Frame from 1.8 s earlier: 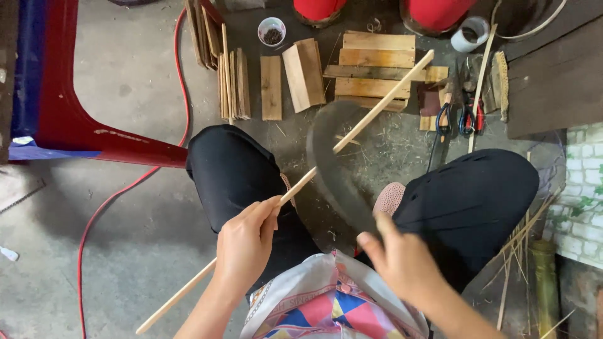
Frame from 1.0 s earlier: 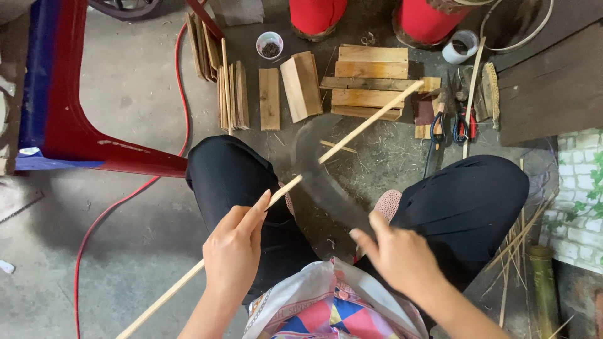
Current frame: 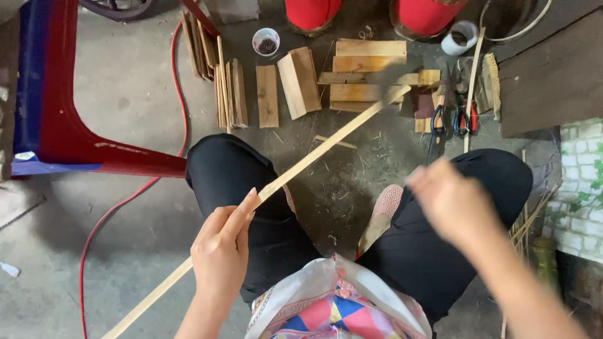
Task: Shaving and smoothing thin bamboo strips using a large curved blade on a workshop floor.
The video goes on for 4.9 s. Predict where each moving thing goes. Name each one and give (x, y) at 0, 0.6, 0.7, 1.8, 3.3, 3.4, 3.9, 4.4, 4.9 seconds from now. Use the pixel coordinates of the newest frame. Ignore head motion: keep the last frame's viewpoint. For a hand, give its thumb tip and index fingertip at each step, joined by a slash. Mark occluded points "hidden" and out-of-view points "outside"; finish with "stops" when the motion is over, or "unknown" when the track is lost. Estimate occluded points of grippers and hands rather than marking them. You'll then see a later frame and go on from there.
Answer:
long thin bamboo strip: (260, 197) (259, 189) (252, 174) (229, 169) (292, 206) (291, 205) (292, 203) (298, 199) (302, 198)
large curved hooked blade: (413, 155) (421, 174) (428, 184) (401, 208) (366, 210) (365, 210) (366, 206) (368, 203) (370, 202)
left hand: (243, 218)/(253, 195) (252, 202)/(249, 186) (248, 190)/(245, 172) (291, 147)/(294, 140) (220, 245)/(204, 237) (216, 242)/(201, 234) (228, 227)/(225, 228) (210, 226)/(213, 227) (239, 211)/(218, 179)
right hand: (421, 176)/(435, 186) (433, 181)/(413, 207) (445, 191)/(416, 217) (383, 213)/(374, 208) (372, 212)/(348, 187) (372, 214)/(347, 188) (370, 217)/(349, 188) (373, 214)/(352, 186) (376, 214)/(356, 189)

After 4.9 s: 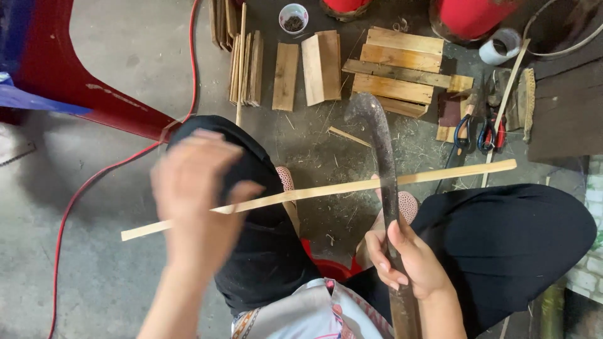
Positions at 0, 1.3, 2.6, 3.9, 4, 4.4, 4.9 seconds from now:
long thin bamboo strip: (317, 192) (318, 211) (324, 172) outside outside (484, 4) (468, 5)
large curved hooked blade: (391, 209) (336, 236) (422, 224) (457, 157) (455, 153) (449, 142) (455, 143)
left hand: (249, 195)/(233, 155) (308, 223)/(305, 212) (332, 171)/(334, 162) outside outside outside outside
right hand: (396, 223)/(377, 191) (339, 255)/(334, 223) (435, 251)/(390, 205) (456, 174)/(445, 165) (454, 168)/(443, 156) (449, 152)/(440, 142) (453, 151)/(442, 141)

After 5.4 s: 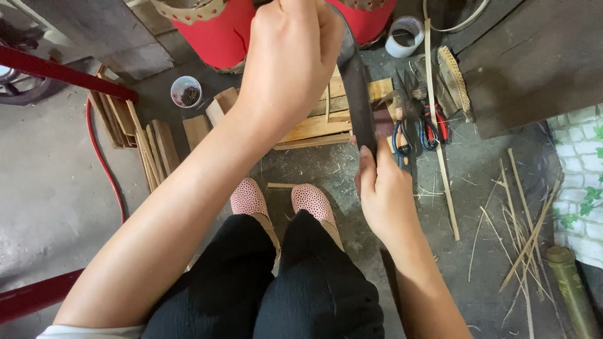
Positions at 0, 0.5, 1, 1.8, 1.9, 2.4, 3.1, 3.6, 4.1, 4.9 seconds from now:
long thin bamboo strip: (328, 92) (330, 80) (330, 68) (330, 63) (328, 66) (327, 67) (329, 69) (331, 77) (331, 76) (330, 69)
large curved hooked blade: (367, 141) (365, 141) (368, 142) (362, 137) (361, 139) (360, 138) (375, 130) (364, 141) (364, 139) (379, 129)
left hand: (327, 24)/(319, 18) (327, 22)/(320, 1) (324, 9)/outside (312, 4)/outside (310, 3)/outside (317, 2)/outside (319, 11)/outside (323, 9)/outside (325, 7)/outside (319, 5)/outside
right hand: (365, 157)/(360, 143) (366, 158)/(366, 145) (366, 157)/(365, 147) (359, 159)/(368, 138) (359, 159)/(368, 138) (358, 160)/(369, 136) (371, 153)/(374, 136) (363, 159)/(367, 143) (363, 158)/(370, 137) (376, 150)/(378, 134)

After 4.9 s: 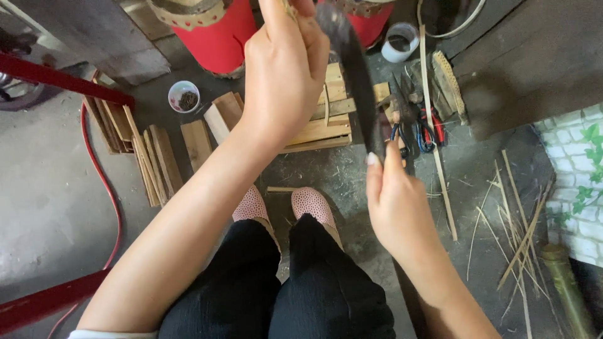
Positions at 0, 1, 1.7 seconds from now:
large curved hooked blade: (374, 143) (358, 144) (417, 208)
left hand: (313, 32)/outside (316, 36)/(304, 4) (343, 33)/(318, 47)
right hand: (372, 163)/(373, 148) (361, 168)/(370, 154) (418, 227)/(408, 231)

